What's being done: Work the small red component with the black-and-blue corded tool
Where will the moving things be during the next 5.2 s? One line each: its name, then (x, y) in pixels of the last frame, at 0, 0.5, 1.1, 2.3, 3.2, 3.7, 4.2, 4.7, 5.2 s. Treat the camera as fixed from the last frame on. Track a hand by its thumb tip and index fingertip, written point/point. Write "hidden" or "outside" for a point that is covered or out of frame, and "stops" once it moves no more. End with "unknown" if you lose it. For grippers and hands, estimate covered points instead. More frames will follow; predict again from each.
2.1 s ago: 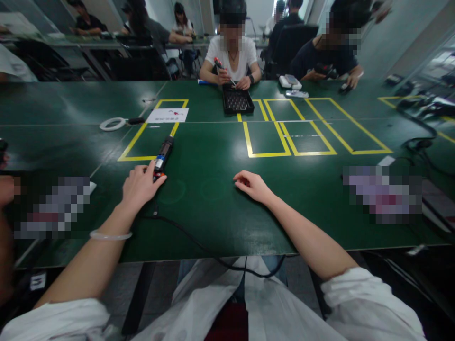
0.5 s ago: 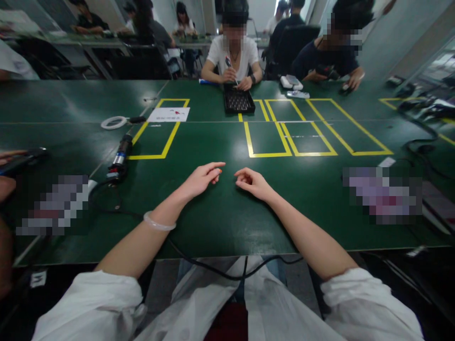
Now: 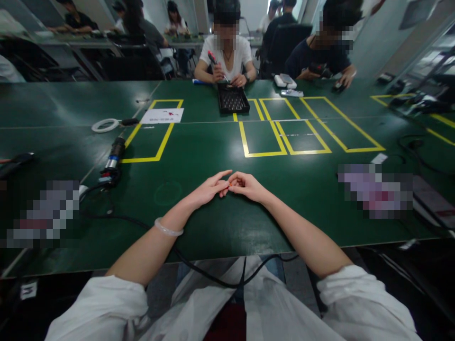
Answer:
black-and-blue corded electric screwdriver: (114, 160) (114, 160) (114, 160) (114, 160) (114, 160) (114, 160) (119, 160) (161, 157) (222, 167)
left hand: (231, 182)/(233, 171) (229, 177)/(230, 180) (232, 185)/(229, 182) (229, 185)/(226, 181) (209, 169)/(209, 164) (130, 174)/(106, 171) (139, 172)/(119, 169) (177, 172)/(164, 164) (225, 191)/(223, 171)

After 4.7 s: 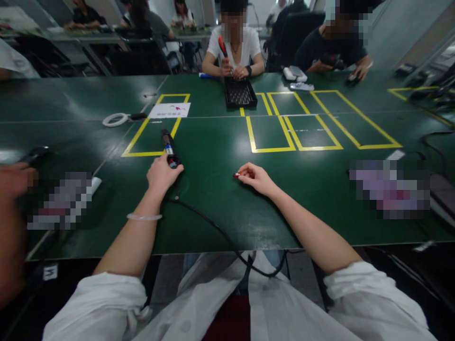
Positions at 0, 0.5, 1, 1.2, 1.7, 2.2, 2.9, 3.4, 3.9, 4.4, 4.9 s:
black-and-blue corded electric screwdriver: (169, 150) (231, 160) (232, 161) (232, 161) (233, 160) (234, 158) (194, 150) (138, 150) stops
small red component: (235, 176) (239, 176) (235, 179) (234, 178) (232, 177) (231, 176) hidden hidden hidden hidden (222, 174)
left hand: (184, 166)/(172, 157) (232, 186)/(230, 166) (233, 187)/(232, 167) (232, 187)/(231, 166) (235, 183)/(231, 164) (234, 180)/(230, 162) (195, 168)/(186, 155) (147, 164)/(133, 157) (144, 165)/(132, 159) (140, 162)/(131, 161) (225, 164)/(230, 159)

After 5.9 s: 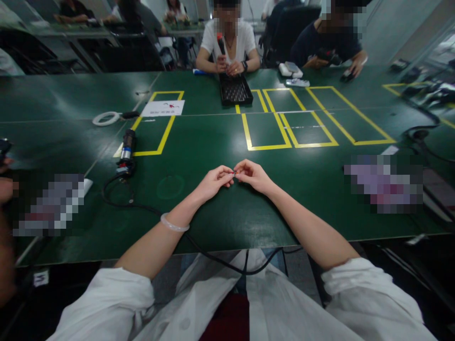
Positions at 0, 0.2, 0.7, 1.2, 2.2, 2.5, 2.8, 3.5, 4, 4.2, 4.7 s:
black-and-blue corded electric screwdriver: (127, 152) (127, 152) (127, 152) (127, 152) (127, 152) (127, 152) (127, 152) (128, 150) (145, 152) (178, 154) (223, 157)
left hand: (235, 175)/(234, 175) (235, 177)/(234, 174) (236, 178)/(233, 173) (235, 178)/(232, 173) (233, 176)/(232, 173) (232, 175)/(231, 172) (231, 176)/(232, 171) (146, 165)/(124, 158) (160, 173)/(148, 162) (189, 176)/(180, 160) (227, 180)/(223, 163)

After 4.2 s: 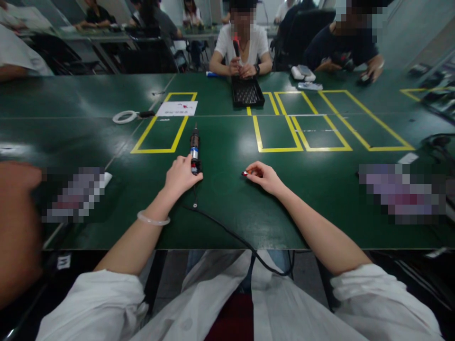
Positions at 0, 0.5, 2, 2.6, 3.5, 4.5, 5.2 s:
black-and-blue corded electric screwdriver: (195, 152) (239, 156) (243, 155) (237, 152) (148, 145) stops
left hand: (201, 174)/(193, 158) (239, 179)/(235, 162) (243, 177)/(238, 162) (230, 173)/(225, 157) (151, 157)/(138, 156) unknown

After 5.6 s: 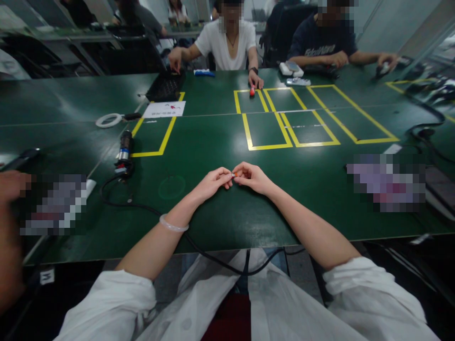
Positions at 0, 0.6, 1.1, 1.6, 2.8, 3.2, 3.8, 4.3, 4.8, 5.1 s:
black-and-blue corded electric screwdriver: (124, 153) (124, 153) (124, 153) (124, 153) (124, 153) (123, 153) (146, 152) (212, 154) (227, 157) (227, 157)
left hand: (234, 175)/(232, 179) (234, 177)/(231, 178) (235, 180)/(231, 177) (236, 182)/(231, 177) (155, 161)/(140, 149) (141, 170)/(119, 168) (165, 169)/(150, 160) (222, 177)/(216, 157) (231, 182)/(230, 162) (232, 182)/(230, 163)

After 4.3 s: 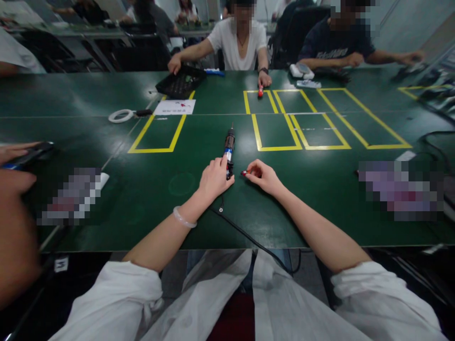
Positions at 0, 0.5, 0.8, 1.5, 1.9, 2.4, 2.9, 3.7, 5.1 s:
black-and-blue corded electric screwdriver: (228, 152) (242, 156) (242, 156) (242, 156) (226, 150) (154, 145) (136, 148) (140, 148) (140, 148)
left hand: (232, 175)/(227, 156) (241, 182)/(241, 162) (242, 182)/(240, 162) (244, 177)/(239, 159) (224, 170)/(217, 153) (159, 162)/(146, 153) (144, 164)/(130, 157) (243, 167)/(246, 158) (246, 175)/(242, 172)

